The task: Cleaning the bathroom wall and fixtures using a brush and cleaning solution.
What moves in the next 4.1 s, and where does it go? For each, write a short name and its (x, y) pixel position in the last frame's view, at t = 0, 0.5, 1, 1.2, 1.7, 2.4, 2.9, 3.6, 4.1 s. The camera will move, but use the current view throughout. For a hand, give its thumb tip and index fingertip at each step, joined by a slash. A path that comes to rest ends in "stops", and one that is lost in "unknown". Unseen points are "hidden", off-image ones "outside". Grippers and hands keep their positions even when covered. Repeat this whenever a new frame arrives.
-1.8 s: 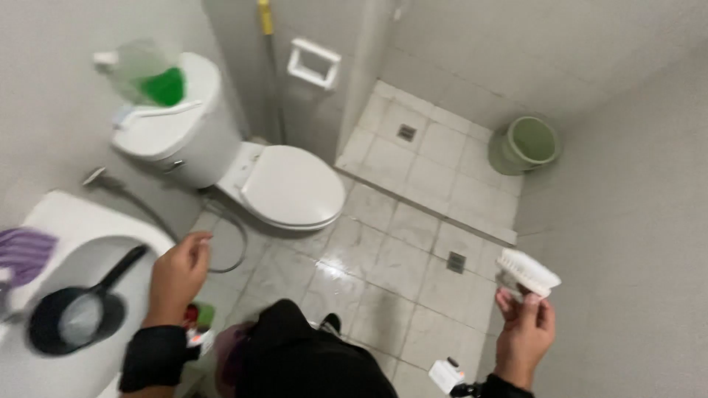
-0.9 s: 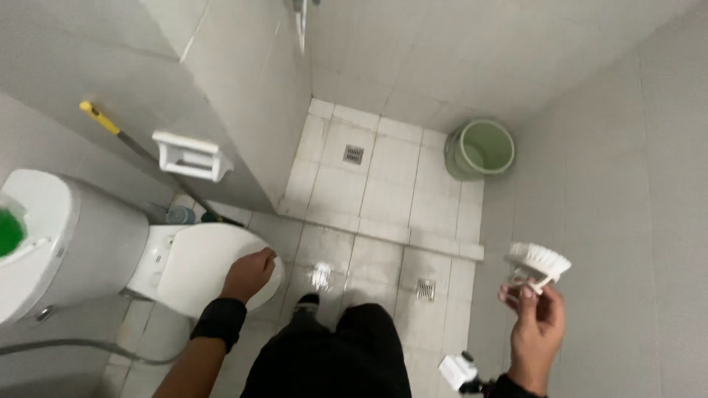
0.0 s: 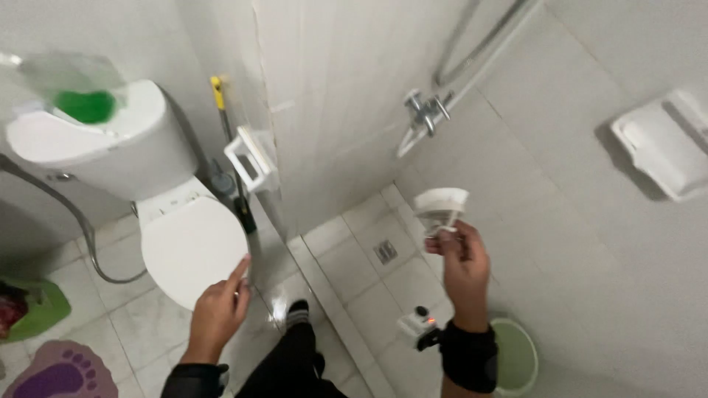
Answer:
white scrub brush: (440, 208) (474, 208) (454, 94) (448, 17) (437, 2) outside (419, 25) outside (398, 44)
left hand: (244, 288)/(243, 256) (323, 207)/(330, 175) (364, 167)/(364, 157) (356, 177)/(354, 167) (338, 192)/(334, 182) (293, 229)/(290, 220) (284, 230)/(279, 221) (289, 228)/(286, 217) (295, 226)/(291, 217)
right hand: (448, 237)/(447, 225) (482, 228)/(480, 219) (475, 105)/(467, 103) (470, 29)/(459, 27) (461, 13)/(448, 23) outside (439, 38)/(433, 42) outside/(410, 1) (415, 56)/(407, 59)

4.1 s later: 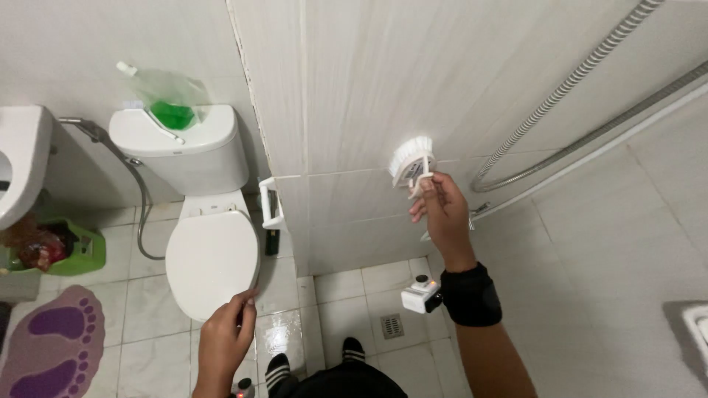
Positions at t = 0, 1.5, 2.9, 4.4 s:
white scrub brush: (413, 164) (432, 98) (451, 69) (460, 84)
left hand: (251, 303)/(252, 290) (266, 290)/(271, 274) (255, 302)/(261, 292) (253, 305)/(261, 296)
right hand: (426, 182)/(419, 180) (460, 114)/(446, 114) (479, 94)/(464, 92) (488, 103)/(477, 109)

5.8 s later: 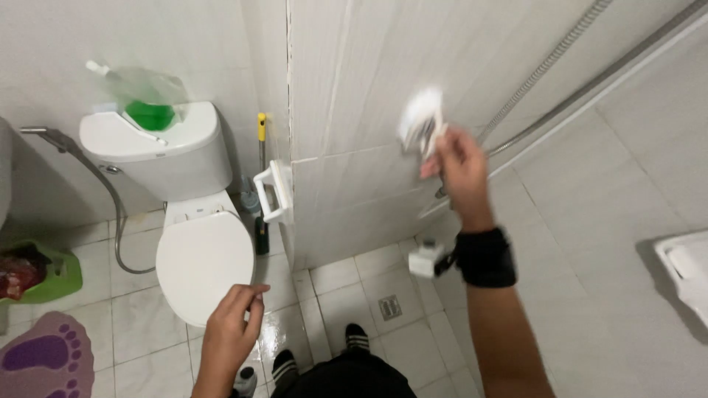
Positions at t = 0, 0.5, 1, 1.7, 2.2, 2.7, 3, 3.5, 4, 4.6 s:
white scrub brush: (421, 122) (511, 38) (471, 85) (557, 41) (439, 139) (417, 107) (398, 103) (329, 161) (334, 98) (331, 59)
left hand: (257, 298)/(263, 289) (295, 281)/(302, 272) (301, 284)/(304, 274) (330, 272)/(332, 264) (336, 292)/(336, 284) (307, 303)/(307, 295) (269, 312)/(270, 304) (222, 315)/(226, 306) (195, 320)/(200, 311) (146, 351)/(150, 340)
right hand: (441, 143)/(436, 134) (549, 39)/(526, 43) (498, 99)/(485, 96) (598, 47)/(575, 44) (457, 153)/(447, 148) (443, 123)/(428, 120) (425, 126)/(416, 112) (346, 181)/(339, 175) (364, 120)/(354, 118) (356, 75)/(354, 91)

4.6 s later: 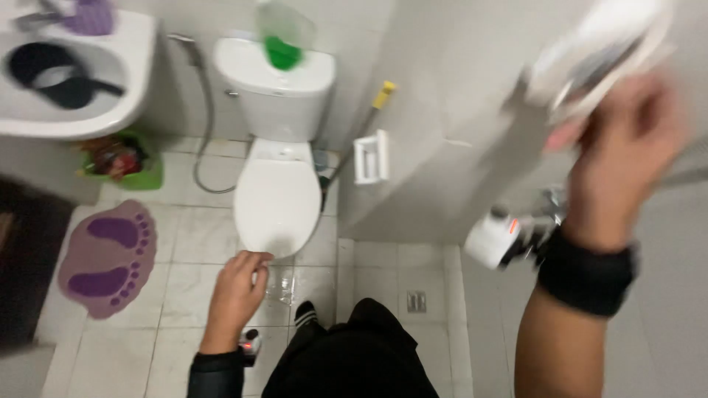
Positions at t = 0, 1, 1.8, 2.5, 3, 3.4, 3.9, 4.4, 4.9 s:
white scrub brush: (597, 57) (216, 140) outside (34, 52) outside outside outside outside outside
clear pouch of green cleaning solution: (284, 36) (284, 36) (284, 36) (284, 36) (284, 36) (279, 35) outside (30, 26) (5, 38)
left hand: (262, 265)/(266, 258) (97, 217)/(98, 206) outside (31, 69)/(36, 65) (91, 15)/(97, 2) (81, 14)/outside outside outside outside
right hand: (625, 84)/(600, 98) (221, 144)/(230, 130) outside/(6, 82) (67, 55)/(78, 45) (219, 6)/outside (261, 6)/outside outside outside outside

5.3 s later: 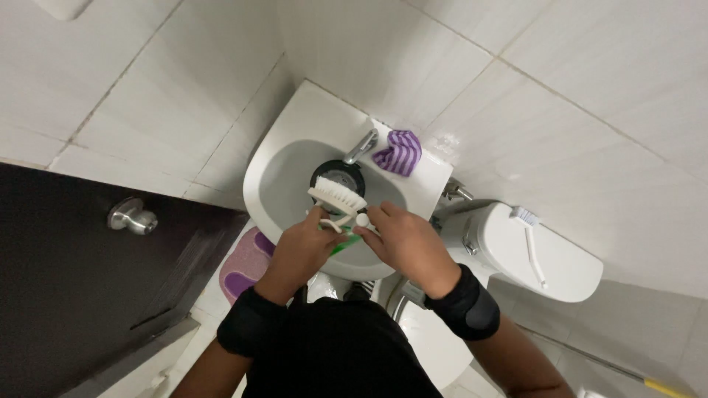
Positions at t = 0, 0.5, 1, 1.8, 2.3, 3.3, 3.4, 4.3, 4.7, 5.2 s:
white scrub brush: (336, 200) (343, 204) (350, 205) (291, 216) (279, 228) (286, 200) (282, 203) (203, 229) (207, 226) (219, 224)
clear pouch of green cleaning solution: (348, 238) (353, 235) (351, 246) (325, 248) (308, 264) (352, 228) (366, 217) (379, 193) (374, 193) (366, 188)
small white screw cap: (362, 220) hidden hidden hidden (415, 175) (415, 175) (415, 175) hidden hidden hidden
left hand: (347, 243)/(341, 235) (346, 244)/(345, 238) (347, 249)/(346, 243) (304, 257)/(311, 246) (295, 271)/(301, 260) (315, 236)/(314, 227) (315, 237)/(306, 224) (251, 247)/(245, 235) (256, 245)/(248, 233) (263, 246)/(256, 234)
right hand: (357, 232)/(373, 220) (361, 239)/(376, 232) (374, 258)/(365, 234) (433, 208)/(432, 195) (408, 205)/(419, 177) (396, 215)/(389, 219) (401, 208)/(397, 211) (402, 170)/(411, 172) (392, 168)/(404, 167) (380, 165)/(394, 162)

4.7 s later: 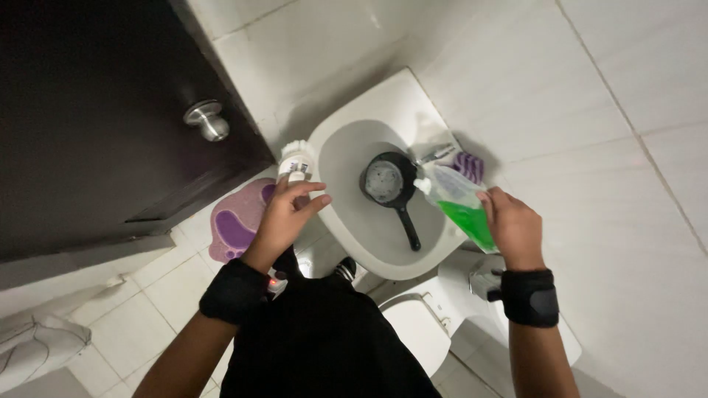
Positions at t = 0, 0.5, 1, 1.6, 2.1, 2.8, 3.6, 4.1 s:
white scrub brush: (295, 163) (307, 167) (303, 164) (303, 164) (336, 161) (389, 183) (406, 166) (430, 170)
clear pouch of green cleaning solution: (464, 208) (458, 200) (459, 202) (451, 229) (465, 223) (506, 229) (502, 236) (490, 235)
left hand: (329, 202)/(325, 187) (335, 206)/(332, 192) (331, 203)/(329, 190) (330, 202)/(328, 191) (355, 201)/(354, 189) (410, 221)/(414, 211) (433, 213)/(428, 201) (456, 220)/(449, 213)
right hand: (482, 194)/(491, 198) (473, 186)/(485, 190) (474, 186)/(487, 192) (478, 245)/(479, 245) (495, 255)/(490, 245) (543, 266)/(530, 263) (543, 266)/(529, 267) (537, 270)/(526, 270)

